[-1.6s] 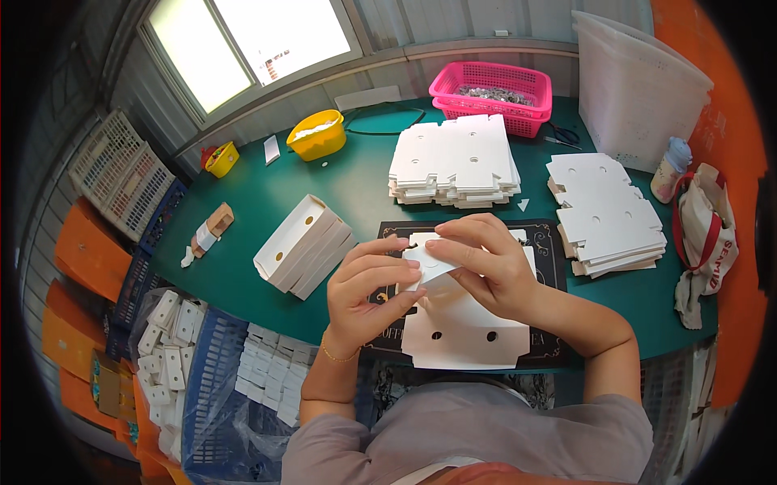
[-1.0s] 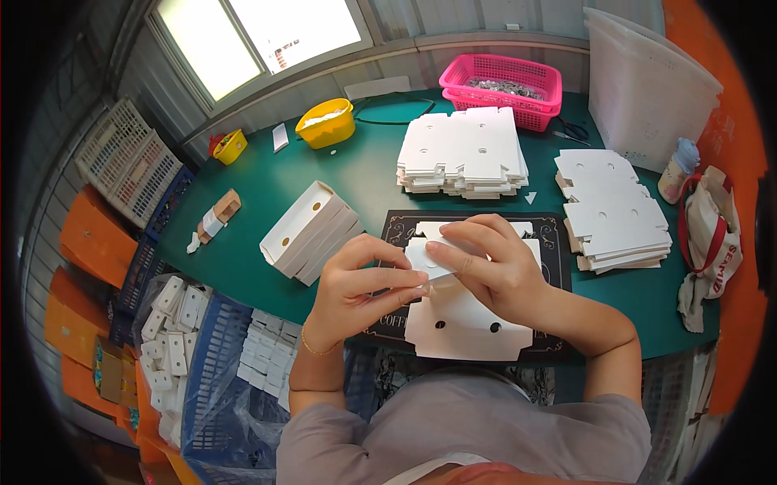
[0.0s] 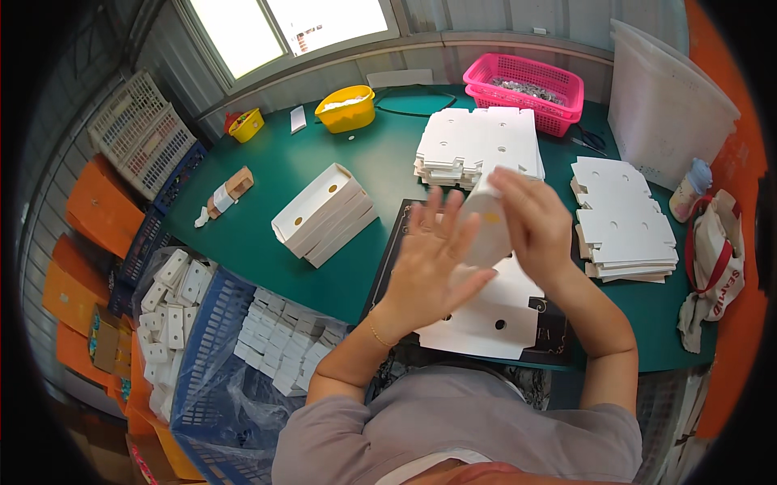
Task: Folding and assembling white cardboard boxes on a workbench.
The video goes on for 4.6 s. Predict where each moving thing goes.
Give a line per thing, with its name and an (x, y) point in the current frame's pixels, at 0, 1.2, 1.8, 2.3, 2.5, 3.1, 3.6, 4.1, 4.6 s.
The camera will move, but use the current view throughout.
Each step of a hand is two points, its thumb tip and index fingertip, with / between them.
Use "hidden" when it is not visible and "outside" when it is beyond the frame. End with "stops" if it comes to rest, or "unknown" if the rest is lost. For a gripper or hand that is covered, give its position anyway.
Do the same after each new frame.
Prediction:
white folded cardboard box: (487, 222) (434, 237) (426, 256) (455, 268) (456, 272) (452, 277) (449, 274) (449, 271) (446, 268)
left hand: (488, 277)/(477, 212) (392, 276)/(376, 268) (415, 253)/(425, 210) (432, 246)/(424, 217) (430, 239)/(435, 214) (407, 259)/(431, 227) (442, 264)/(436, 247) (449, 266)/(434, 245) (441, 247)/(429, 228)
right hand: (504, 205)/(495, 178) (498, 185)/(488, 184) (461, 233)/(452, 193) (476, 236)/(471, 227) (472, 246)/(465, 223) (479, 267)/(465, 258) (461, 271)/(459, 233) (479, 263)/(475, 224) (485, 255)/(465, 249)

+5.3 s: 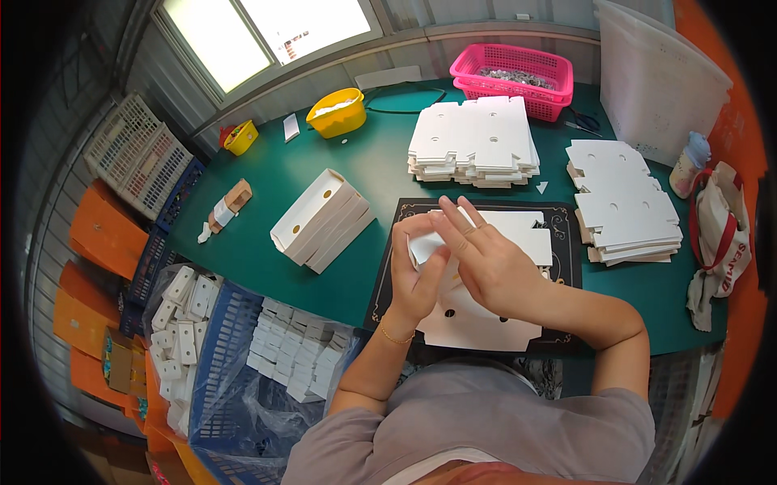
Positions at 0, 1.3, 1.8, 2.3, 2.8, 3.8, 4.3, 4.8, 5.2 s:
white folded cardboard box: (437, 261) (451, 264) (446, 267) (445, 264) (436, 273) (374, 219) (303, 204) stops
left hand: (439, 247)/(430, 224) (427, 261)/(412, 239) (424, 281)/(423, 271) (429, 271)/(428, 247) (425, 276)/(422, 244) (368, 277)/(319, 236) (284, 232)/(257, 217) (292, 235)/(262, 225) (294, 233)/(263, 224)
right hand: (465, 259)/(436, 212) (456, 261)/(442, 239) (454, 270)/(435, 244) (449, 274)/(432, 237) (442, 286)/(428, 246) (418, 166)/(432, 175) (330, 169)/(340, 172) stops

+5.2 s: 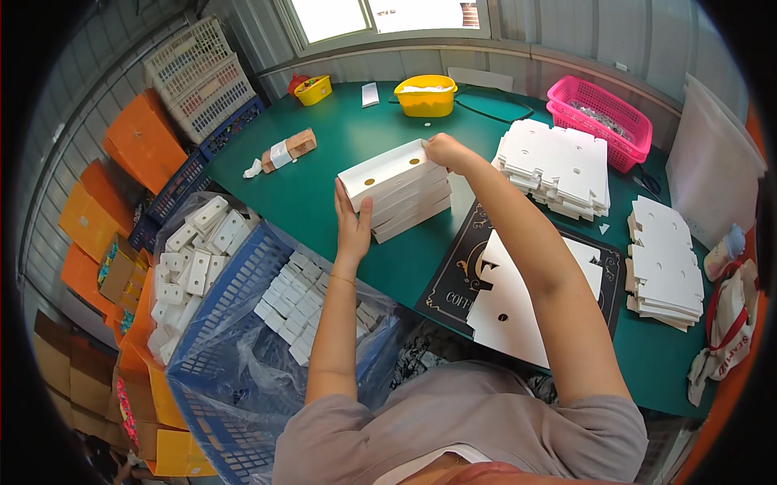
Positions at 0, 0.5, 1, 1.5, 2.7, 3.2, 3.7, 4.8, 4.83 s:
white die-cut cardboard box blank: (517, 297) (517, 297) (532, 296) stops
left hand: (367, 199)/(332, 179) (363, 221)/(321, 200) (486, 361)/(489, 346) (489, 354)/(490, 341) (502, 338)/(497, 334) (498, 337)/(498, 328) (488, 348)/(500, 312) (486, 321)/(480, 292) (486, 321)/(480, 292)
right hand: (418, 145)/(423, 149) (516, 318)/(511, 280) (526, 380)/(529, 345) (529, 377)/(534, 361) (526, 351)/(534, 350) (543, 351)/(562, 355) (540, 367)/(557, 360) (559, 343)/(571, 324) (559, 343)/(571, 324)

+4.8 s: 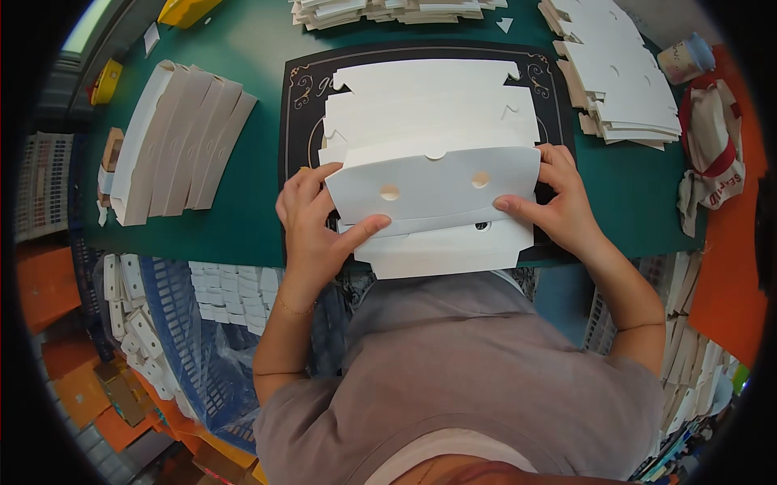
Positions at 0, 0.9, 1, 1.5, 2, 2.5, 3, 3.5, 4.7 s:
white die-cut cardboard box blank: (432, 152) (430, 168) (429, 168) (431, 187) (432, 183) (433, 204) (437, 214) (439, 206) (430, 213)
left hand: (383, 222)/(355, 186) (388, 227)/(382, 204) (387, 224)/(382, 203) (356, 233)/(399, 217) (364, 246)/(393, 207) (370, 238)/(354, 223) (351, 252)/(358, 241) (351, 247)/(361, 234) (328, 167)/(318, 140)
right hand: (502, 211)/(510, 175) (495, 212)/(497, 184) (495, 213)/(495, 186) (507, 221)/(482, 204) (509, 223)/(483, 203) (513, 220)/(515, 190) (557, 208)/(530, 142) (460, 132)/(451, 102) (527, 171)/(524, 166)

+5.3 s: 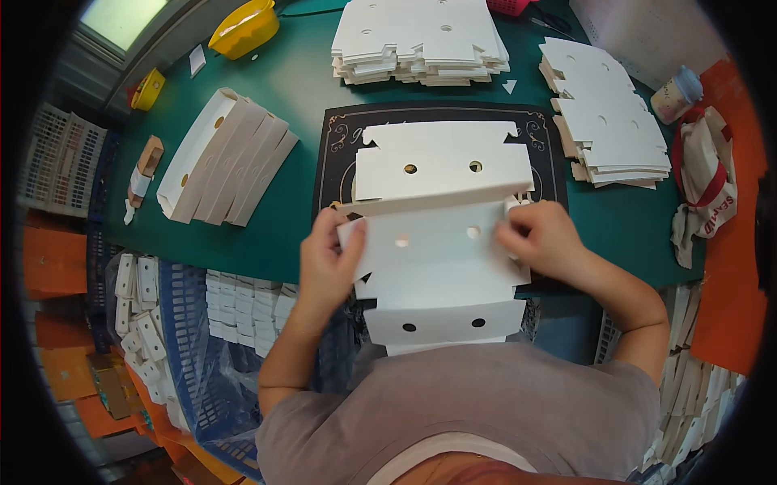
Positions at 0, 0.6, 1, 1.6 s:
white die-cut cardboard box blank: (439, 263) (442, 260) (445, 260) (444, 204)
left hand: (367, 225)/(353, 236) (403, 221)/(372, 234) (397, 217)/(377, 232) (358, 177)/(337, 154)
right hand: (498, 230)/(515, 237) (489, 233)/(503, 242) (491, 232)/(507, 241) (522, 161)/(552, 174)

